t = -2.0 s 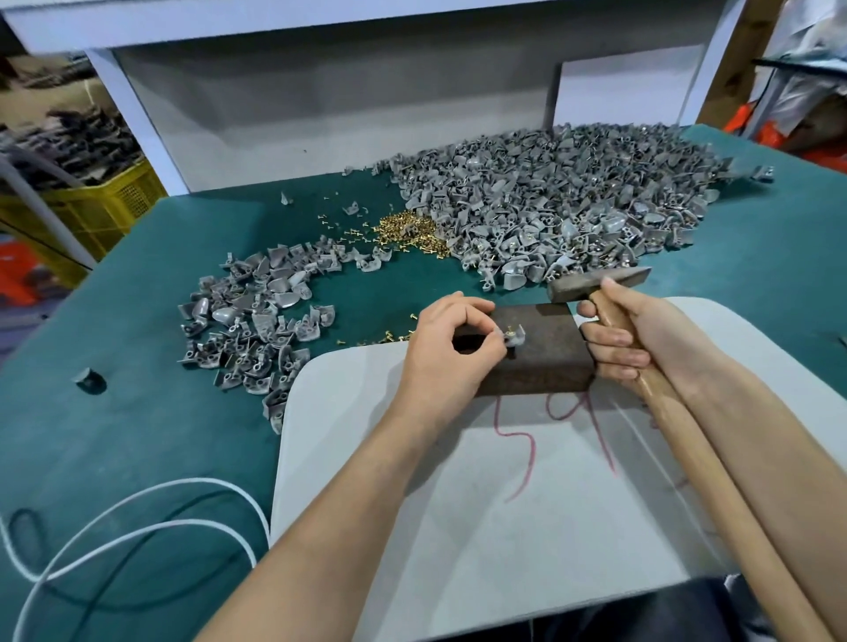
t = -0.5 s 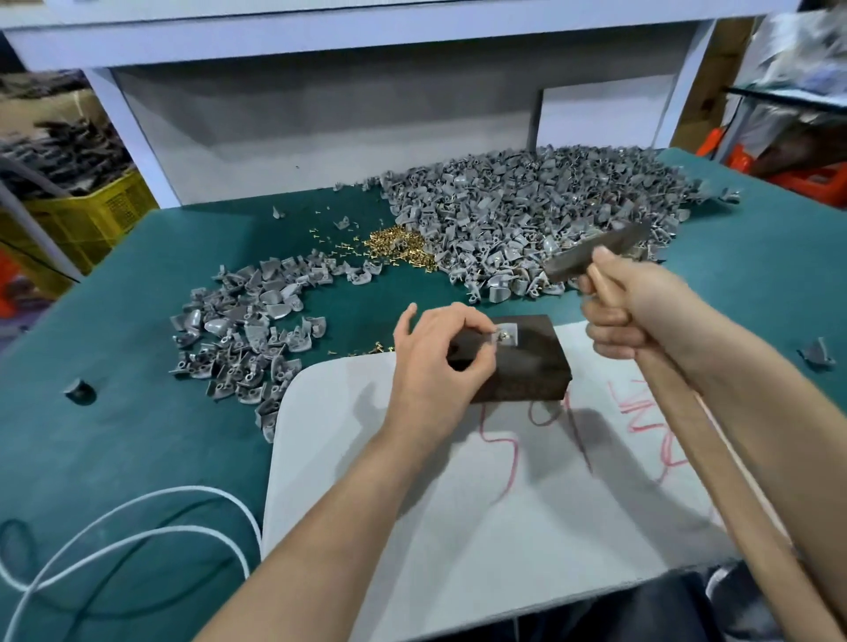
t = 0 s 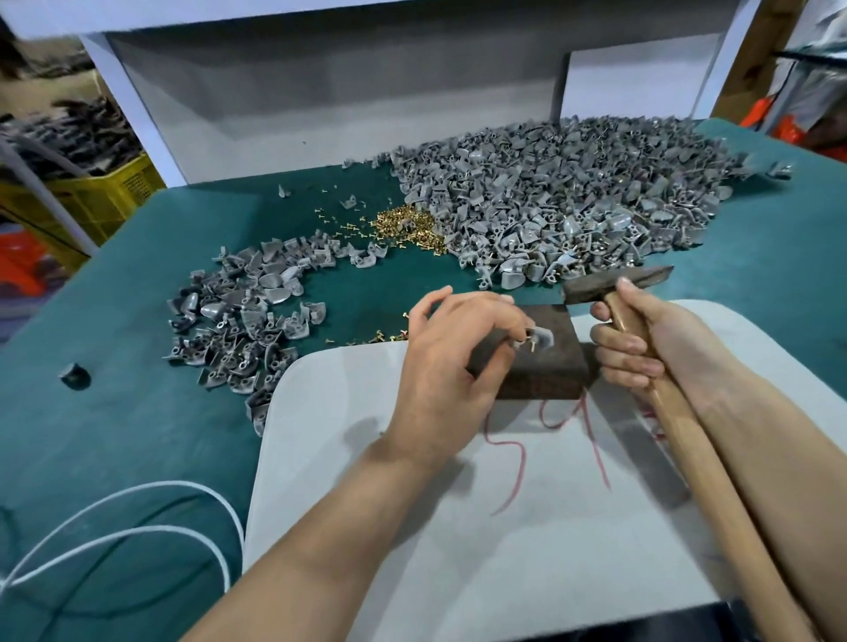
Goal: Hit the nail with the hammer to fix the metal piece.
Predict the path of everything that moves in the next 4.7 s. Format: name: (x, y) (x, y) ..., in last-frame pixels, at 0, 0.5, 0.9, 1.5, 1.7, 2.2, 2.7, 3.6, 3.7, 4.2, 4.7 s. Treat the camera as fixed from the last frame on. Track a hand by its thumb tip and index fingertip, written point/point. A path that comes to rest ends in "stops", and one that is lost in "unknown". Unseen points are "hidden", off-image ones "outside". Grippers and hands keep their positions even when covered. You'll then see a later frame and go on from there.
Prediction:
wooden-handled hammer: (680, 426) (672, 429) (662, 436) (613, 417) (614, 413) (614, 416) (611, 415) (696, 422) (693, 424) (686, 411) (670, 396)
gray metal piece: (537, 338) (522, 344) (501, 338) (494, 335) (493, 332) (490, 329) (491, 332) (504, 334) stops
small brass nail: (533, 345) (522, 346) hidden hidden hidden hidden hidden (504, 330) stops
left hand: (508, 340)/(522, 326) (502, 344)/(514, 332) (494, 336)/(492, 329) (494, 336)/(487, 331) (493, 336)/(488, 332) (499, 336)/(490, 333) (491, 340)/(488, 334) stops
right hand: (607, 276)/(603, 313) (605, 282)/(597, 319) (535, 291)/(561, 325) (509, 333)/(520, 345) (509, 335)/(521, 349) (503, 334)/(519, 340) (504, 333)/(520, 337) (536, 264)/(565, 312) (523, 267)/(553, 315) (517, 252)/(552, 299) (516, 256)/(557, 298)

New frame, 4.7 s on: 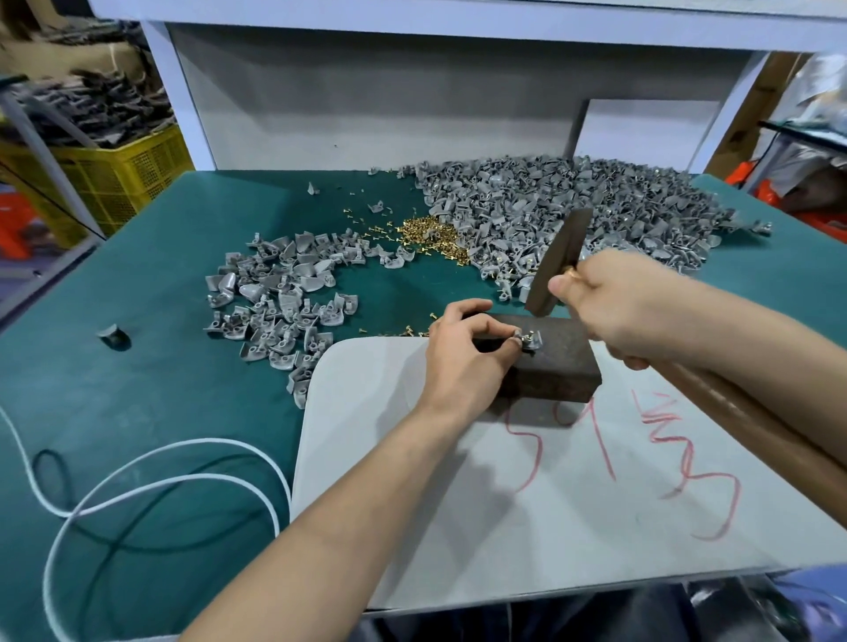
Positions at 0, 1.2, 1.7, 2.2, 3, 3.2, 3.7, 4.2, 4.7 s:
wooden-handled hammer: (691, 387) (731, 366) (680, 429) (688, 502) stops
gray metal piece: (529, 340) (528, 340) (543, 319) (541, 319) (544, 316) (546, 316) (546, 328) (524, 318) (513, 313)
small brass nail: (528, 336) (527, 336) (541, 327) (540, 327) (545, 316) (546, 316) (546, 320) hidden hidden
left hand: (515, 338)/(519, 337) (514, 338)/(519, 337) (520, 336)/(530, 323) (515, 328)/(531, 315) (537, 321)/(534, 311) (537, 316)/(535, 314) (536, 313)/(545, 324) (532, 322)/(523, 316) (507, 324)/(503, 325)
right hand: (554, 270)/(588, 309) (583, 243)/(606, 280) (595, 320)/(614, 330) (595, 300)/(587, 281) (540, 327)/(538, 293) (546, 326)/(543, 302) (542, 347)/(541, 319) (536, 319)/(534, 311) (515, 302)/(513, 304)

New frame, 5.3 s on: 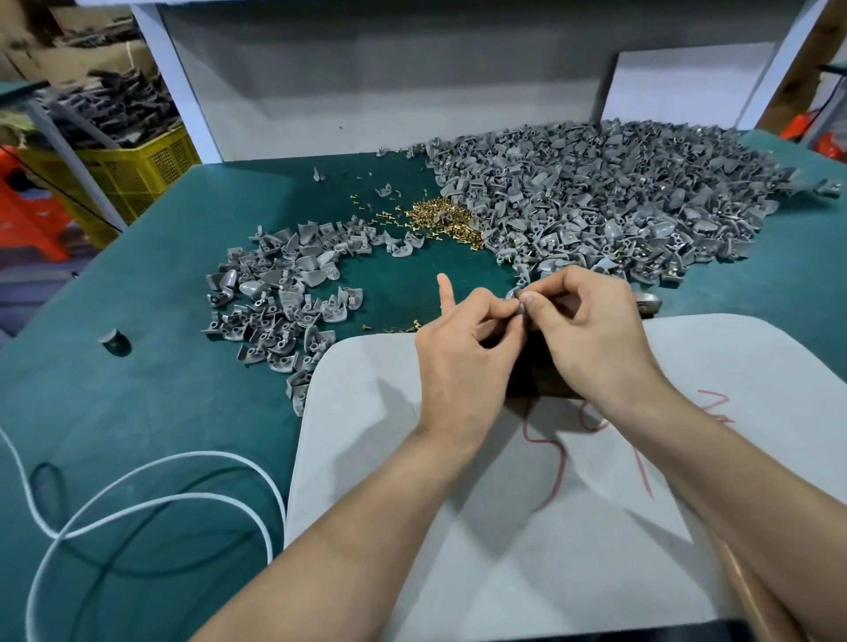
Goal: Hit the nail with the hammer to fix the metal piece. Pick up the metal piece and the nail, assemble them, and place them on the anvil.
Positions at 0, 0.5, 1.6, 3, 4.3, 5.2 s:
wooden-handled hammer: (728, 559) (728, 559) (767, 412) (759, 475) (750, 421) (697, 438)
gray metal piece: (520, 306) (533, 307) (548, 335) (542, 333) (548, 331) hidden
left hand: (514, 314)/(507, 324) (530, 315)/(524, 314) (530, 331)/(537, 328) (546, 333)/(535, 335) (532, 329)/(535, 339) (457, 199)/(443, 183)
right hand: (523, 292)/(522, 297) (587, 272)/(584, 265) (582, 261)/(620, 312) (533, 302)/(565, 334) (642, 260)/(648, 303) (639, 307)/(659, 327)

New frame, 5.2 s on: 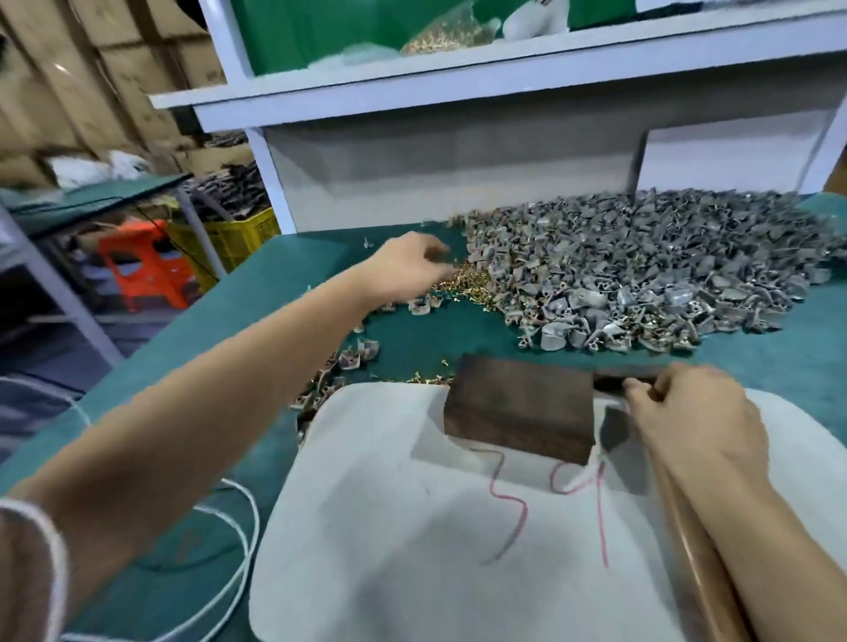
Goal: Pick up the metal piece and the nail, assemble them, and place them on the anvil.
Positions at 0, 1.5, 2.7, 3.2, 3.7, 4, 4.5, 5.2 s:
wooden-handled hammer: (678, 516) (678, 509) (662, 562) stops
gray metal piece: hidden hidden (502, 366) (527, 364) (534, 363) (536, 369) (535, 358) (536, 360)
left hand: (453, 267)/(447, 252) (391, 370)/(389, 377) (529, 373)/(523, 340) (505, 372)/(523, 324) (523, 368)/(527, 328) (532, 377)/(535, 338) stops
right hand: (633, 373)/(659, 395) (635, 372)/(657, 391) (540, 375)/(538, 376) (535, 367)/(533, 361) (541, 361)/(540, 355) (541, 365)/(542, 364) stops

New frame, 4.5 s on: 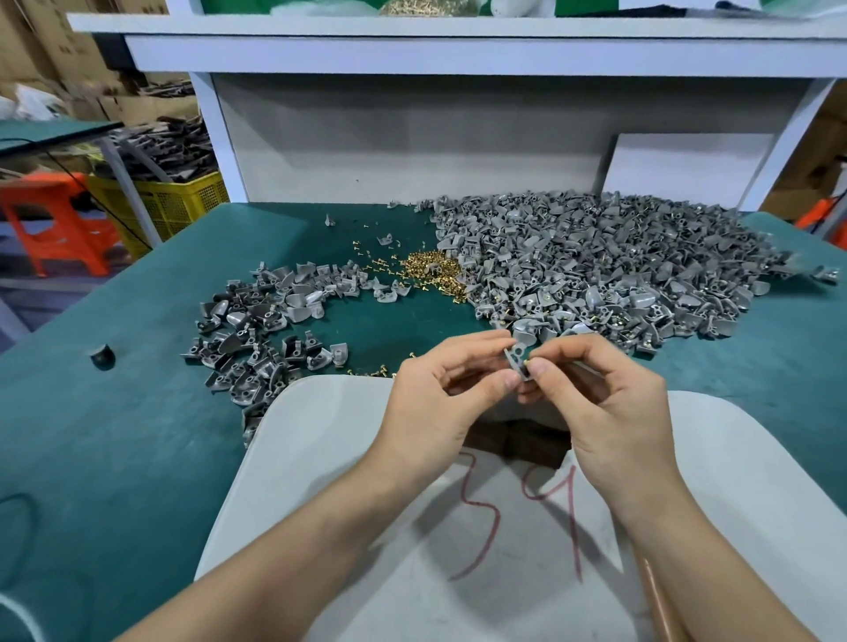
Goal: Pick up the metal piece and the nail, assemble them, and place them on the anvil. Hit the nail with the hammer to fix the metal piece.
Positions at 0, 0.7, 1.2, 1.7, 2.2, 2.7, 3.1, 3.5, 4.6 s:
wooden-handled hammer: (654, 589) (654, 589) (654, 589) (654, 589) (654, 589) (654, 589) (654, 589) (654, 589) (716, 514)
gray metal piece: (519, 359) (519, 361) (520, 364) (521, 369) (523, 375) (524, 368) (521, 365) (521, 367) (487, 387)
small brass nail: (527, 363) (527, 365) (527, 369) (530, 371) (532, 372) (534, 373) (532, 369) (530, 371) (486, 379)
left hand: (515, 377)/(520, 336) (512, 374)/(522, 341) (512, 378)/(528, 350) (517, 383)/(527, 358) (520, 391)/(532, 367) (518, 385)/(528, 361) (513, 380)/(523, 359) (514, 382)/(524, 360) (476, 385)/(479, 381)
right hand: (529, 363)/(530, 358) (529, 365)/(529, 365) (530, 371)/(527, 368) (528, 374)/(531, 377) (528, 382)/(530, 376) (536, 372)/(527, 373) (545, 371)/(527, 362) (536, 374)/(526, 364) (613, 353)/(590, 378)

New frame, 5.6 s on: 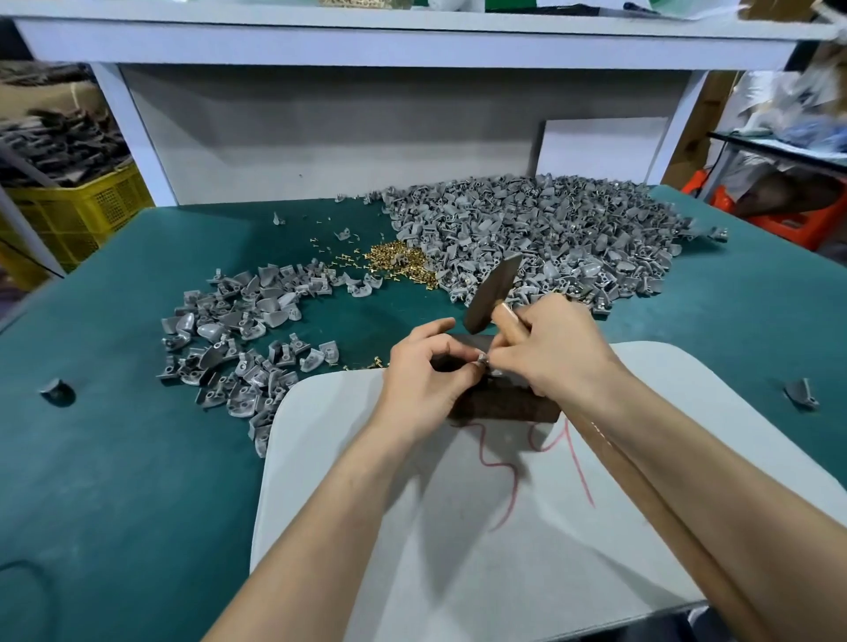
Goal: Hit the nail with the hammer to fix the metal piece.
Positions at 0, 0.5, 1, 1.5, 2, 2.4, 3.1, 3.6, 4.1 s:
wooden-handled hammer: (602, 447) (603, 456) (491, 330) (487, 324) (490, 323) (640, 431) (659, 399) (656, 415) (669, 409)
right hand: (499, 355)/(504, 359) (491, 356)/(516, 360) (490, 353)/(508, 352) (491, 351)/(518, 345) (499, 352)/(526, 348) (513, 316)/(538, 345) (519, 300)/(558, 322) (518, 302)/(544, 341) (514, 308)/(546, 346)

